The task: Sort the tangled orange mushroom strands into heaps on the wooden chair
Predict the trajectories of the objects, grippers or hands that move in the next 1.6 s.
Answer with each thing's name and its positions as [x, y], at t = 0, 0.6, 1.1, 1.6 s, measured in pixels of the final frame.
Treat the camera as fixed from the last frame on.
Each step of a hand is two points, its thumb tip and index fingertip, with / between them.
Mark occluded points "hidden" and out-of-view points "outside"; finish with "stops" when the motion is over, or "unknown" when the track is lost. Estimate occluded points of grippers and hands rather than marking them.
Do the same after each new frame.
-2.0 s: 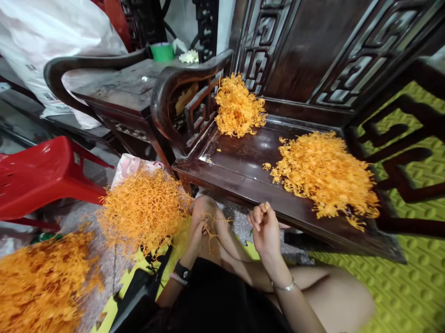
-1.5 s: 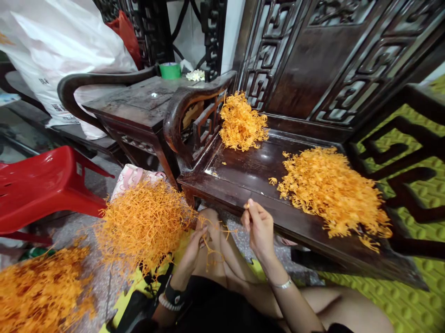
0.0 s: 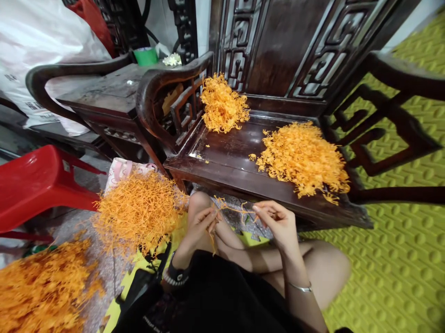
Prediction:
thin bare orange strand: [233, 210] [231, 204] [150, 203] hidden
left hand: [218, 211]/[221, 220] [189, 204]/[194, 201] [132, 204]/[136, 200] [139, 211]/[135, 200]
right hand: [252, 208]/[254, 207] [280, 209]/[284, 192] [247, 196]/[245, 187] [242, 161]/[238, 153]

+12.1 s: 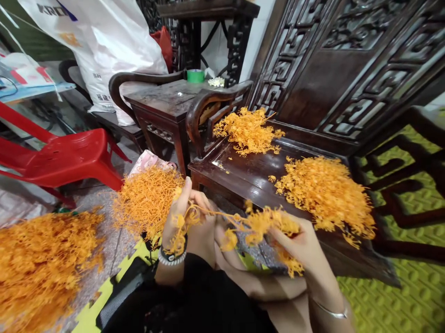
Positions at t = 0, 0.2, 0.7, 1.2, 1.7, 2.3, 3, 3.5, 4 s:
branching bunch of tufted orange strands: [240, 225] [239, 217] [228, 207] [233, 201] [230, 198] [239, 234] [236, 247] [254, 307] [236, 259]
left hand: [189, 181]/[200, 211] [196, 179]/[199, 215] [227, 221]/[237, 205] [237, 219]/[233, 217] [249, 227]/[242, 200] [234, 231]/[236, 216] [229, 235]/[223, 247] [226, 271]/[220, 289] [240, 230]/[242, 234]
right hand: [262, 227]/[261, 221] [264, 243]/[265, 235] [238, 236]/[240, 242] [300, 230]/[273, 220] [257, 226]/[256, 215] [254, 221]/[254, 234] [261, 232]/[267, 244] unknown

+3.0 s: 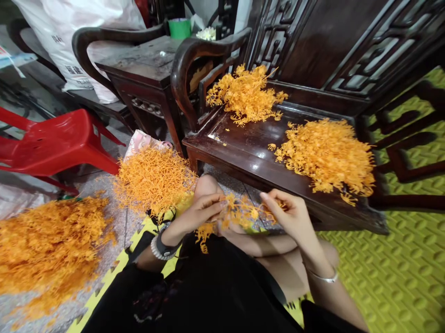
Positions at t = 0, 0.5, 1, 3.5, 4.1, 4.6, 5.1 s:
branching bunch of tufted orange strands: [236, 213] [254, 261] [237, 223] [228, 222] [244, 234] [252, 255] [280, 265]
left hand: [229, 202]/[223, 214] [227, 233]/[222, 249] [240, 197]/[242, 200] [221, 216]/[220, 225] [262, 218]/[251, 229] [267, 234]/[247, 239] [288, 243]/[265, 255]

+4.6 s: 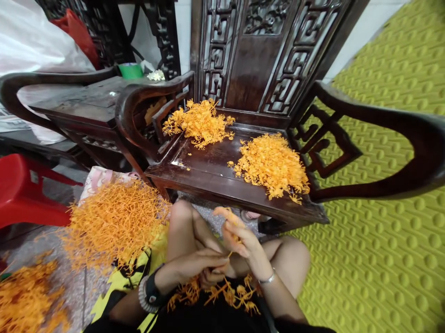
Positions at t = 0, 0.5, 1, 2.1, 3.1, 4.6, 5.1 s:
branching bunch of tufted orange strands: [219, 287] [243, 290] [229, 280] [214, 234] [227, 252] [275, 306] [270, 280]
left hand: [231, 257]/[215, 268] [245, 263]/[231, 282] [220, 250]/[210, 269] [185, 202]/[201, 202] [230, 244]/[234, 252] [270, 280]/[246, 292] [255, 263]/[239, 280]
right hand: [228, 223]/[218, 220] [345, 209]/[323, 252] [313, 153]/[299, 165] [243, 247]/[225, 225] [249, 238]/[232, 210] unknown

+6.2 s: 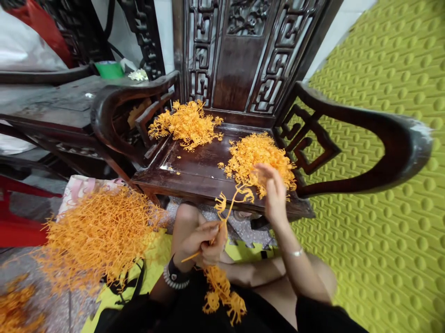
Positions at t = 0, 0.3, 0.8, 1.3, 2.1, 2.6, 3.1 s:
branching bunch of tufted orange strands: [222, 254] [227, 262] [238, 282] [208, 252] [231, 286] [234, 283] [217, 265]
left hand: [215, 227]/[215, 241] [227, 229]/[228, 241] [241, 260]/[237, 280] [201, 235]/[202, 251] [233, 253]/[224, 273] [229, 261]/[220, 277] [204, 221]/[204, 237]
right hand: [270, 177]/[260, 165] [274, 196]/[235, 184] [366, 206]/[324, 241] [272, 209]/[246, 201] [292, 208]/[278, 237] unknown

